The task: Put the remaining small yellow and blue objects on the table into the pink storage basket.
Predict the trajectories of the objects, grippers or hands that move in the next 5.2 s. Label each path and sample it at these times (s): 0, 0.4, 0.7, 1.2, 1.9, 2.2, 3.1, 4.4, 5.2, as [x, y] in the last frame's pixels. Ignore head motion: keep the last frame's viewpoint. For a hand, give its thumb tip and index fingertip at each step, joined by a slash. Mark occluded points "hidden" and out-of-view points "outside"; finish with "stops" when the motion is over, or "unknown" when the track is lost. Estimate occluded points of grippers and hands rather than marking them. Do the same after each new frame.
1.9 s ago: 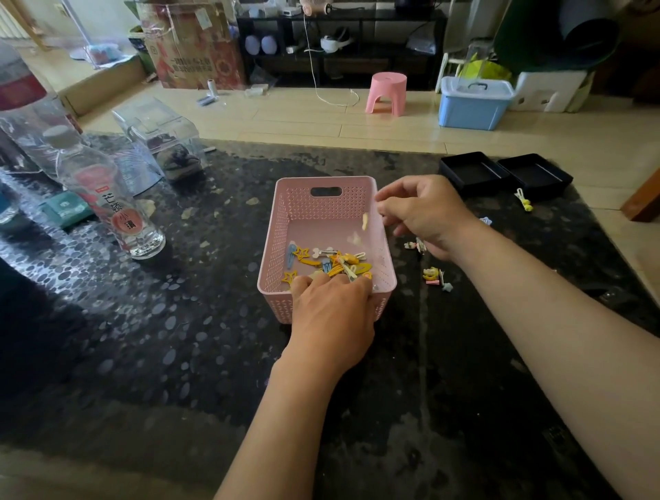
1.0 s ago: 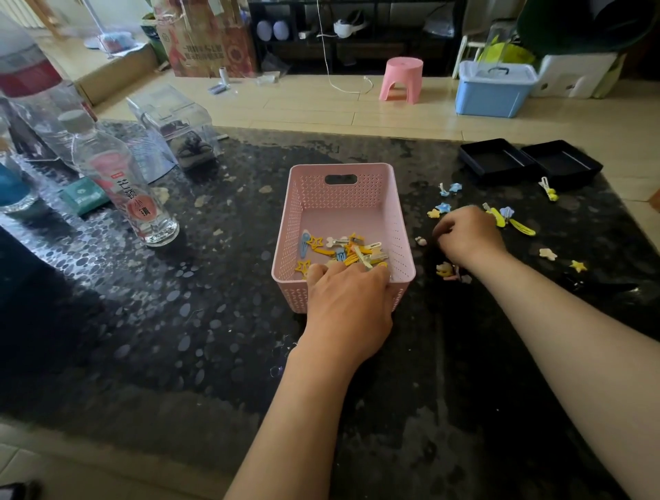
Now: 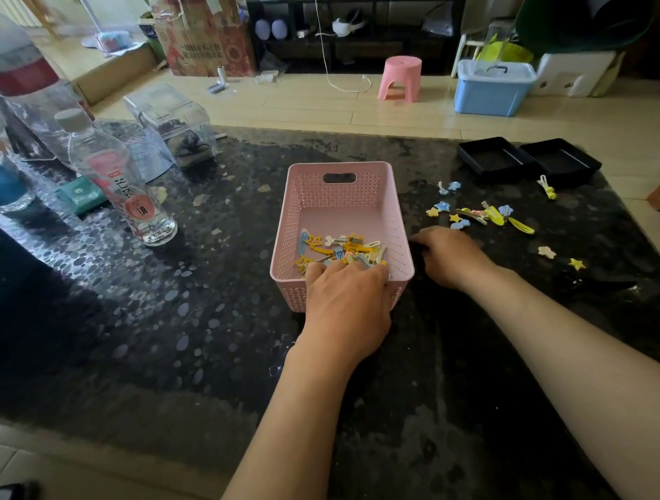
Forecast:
pink clip with blue star: [459, 276] [459, 276] [459, 276] [459, 276] [459, 276] [448, 262] [411, 215] hidden hidden
small yellow hair clip: [446, 268] [446, 268] [446, 268] [446, 268] [446, 268] [446, 268] [446, 268] [394, 224] hidden
long black hair clip: [598, 285] [598, 285] [598, 285] [598, 285] [598, 285] [598, 285] [598, 285] [598, 285] [617, 273]
left hand: [392, 277]/[379, 285] [392, 277]/[378, 286] [393, 278]/[379, 288] [391, 276]/[378, 288] [392, 280]/[380, 285] [392, 279]/[380, 285] [391, 280]/[379, 285] [395, 282]/[379, 290] [416, 287]/[406, 296]
right hand: [426, 253]/[407, 238] [422, 240]/[418, 243] [412, 207]/[401, 206] [396, 266]/[397, 264] [475, 236]/[471, 206] [442, 275]/[442, 241] [412, 210]/[409, 209] [408, 214]/[394, 200] [536, 272]/[542, 244]

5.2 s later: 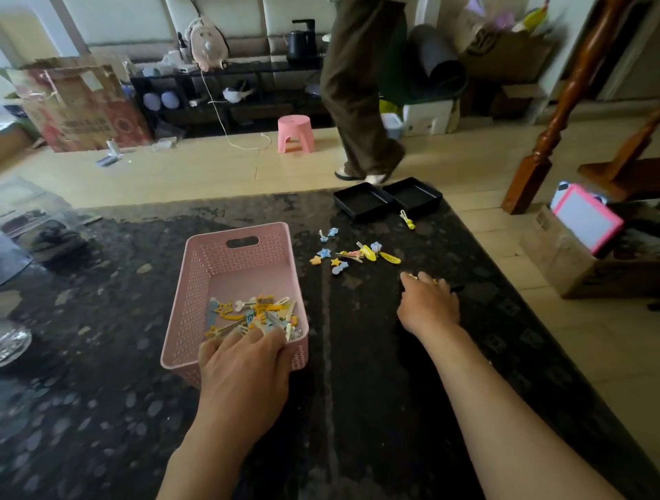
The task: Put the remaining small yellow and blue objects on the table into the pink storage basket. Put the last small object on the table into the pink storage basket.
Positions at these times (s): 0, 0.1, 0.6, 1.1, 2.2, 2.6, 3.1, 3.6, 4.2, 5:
long black hair clip: [453, 288] [455, 286] [410, 275] [340, 257] hidden hidden hidden hidden hidden hidden
bunch of yellow and pink clips: [362, 253] [362, 253] [362, 253] [362, 253] [362, 253] [362, 253] [362, 253] [362, 253] [353, 257] [267, 248]
left hand: [288, 346]/[279, 358] [289, 343]/[281, 355] [290, 340]/[280, 357] [288, 340]/[278, 357] [288, 341]/[279, 356] [289, 340]/[278, 358] [290, 340]/[278, 356] [290, 337]/[275, 355] [294, 327]/[284, 343] [294, 328]/[284, 342]
right hand: [404, 298]/[405, 271] [405, 295]/[406, 277] [406, 290]/[406, 283] [353, 213]/[354, 209] [368, 274]/[376, 251] [403, 300]/[410, 284] [300, 259]/[298, 253] [340, 271]/[364, 243] [353, 261]/[354, 258] [276, 252]/[259, 237]

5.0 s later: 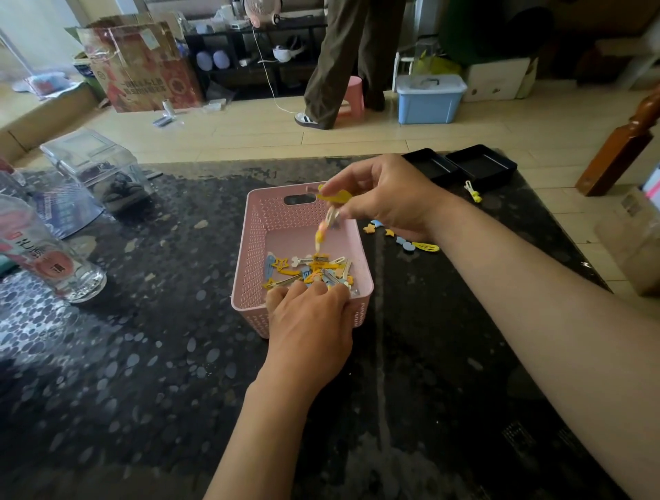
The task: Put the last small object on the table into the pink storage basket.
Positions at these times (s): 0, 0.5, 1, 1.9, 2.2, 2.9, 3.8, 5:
yellow teardrop snap clip: [426, 246] [426, 246] [426, 246] [426, 246] [409, 266] hidden hidden hidden
yellow star hair clip: [390, 233] [390, 233] [390, 233] [390, 233] [390, 233] [390, 233] hidden [378, 220]
blue star hair clip: [376, 223] [376, 223] [376, 223] [376, 223] [376, 223] [376, 223] hidden [372, 201]
right hand: [339, 214]/[323, 196] [397, 247]/[401, 216] [407, 244]/[403, 238] [411, 254]/[419, 232] [420, 262]/[416, 257] [402, 239]/[397, 233] [367, 244]/[359, 221] [371, 212]/[372, 198]

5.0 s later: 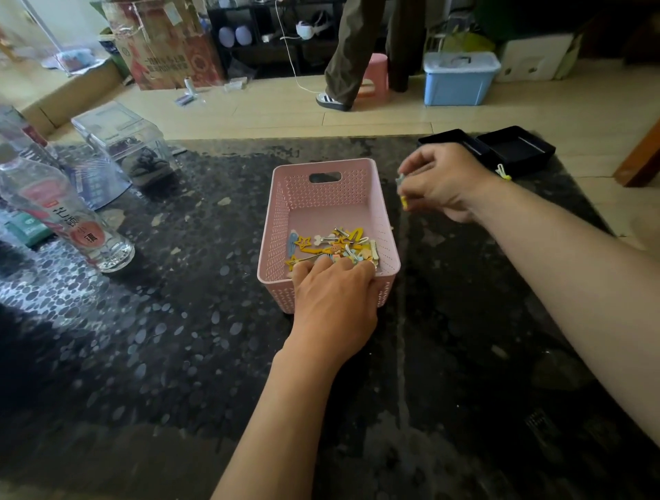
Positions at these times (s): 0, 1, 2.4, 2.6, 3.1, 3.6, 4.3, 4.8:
left hand: [375, 277]/[363, 287] [373, 280]/[362, 289] [378, 248]/[366, 265] [379, 248]/[367, 264] [379, 249]/[369, 264] [380, 248]/[368, 263] [400, 261]/[390, 271] [416, 261]/[402, 272]
right hand: [398, 193]/[400, 178] [389, 240]/[388, 232] [401, 192]/[398, 190] [406, 192]/[403, 192] [417, 196]/[410, 183] [410, 185]/[415, 189] [434, 158]/[433, 151] [493, 199]/[497, 182]

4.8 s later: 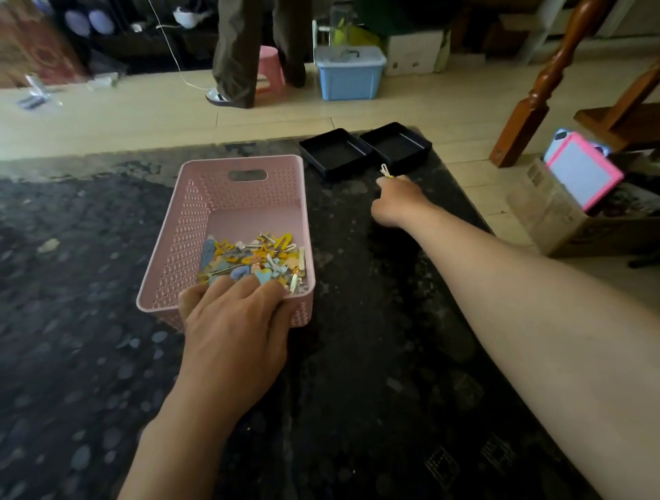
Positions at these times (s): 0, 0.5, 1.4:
white clip with yellow ornament: [386, 172] [381, 187] hidden
right hand: [379, 202]/[383, 182] [385, 204]/[389, 189] [282, 185]/[280, 181]

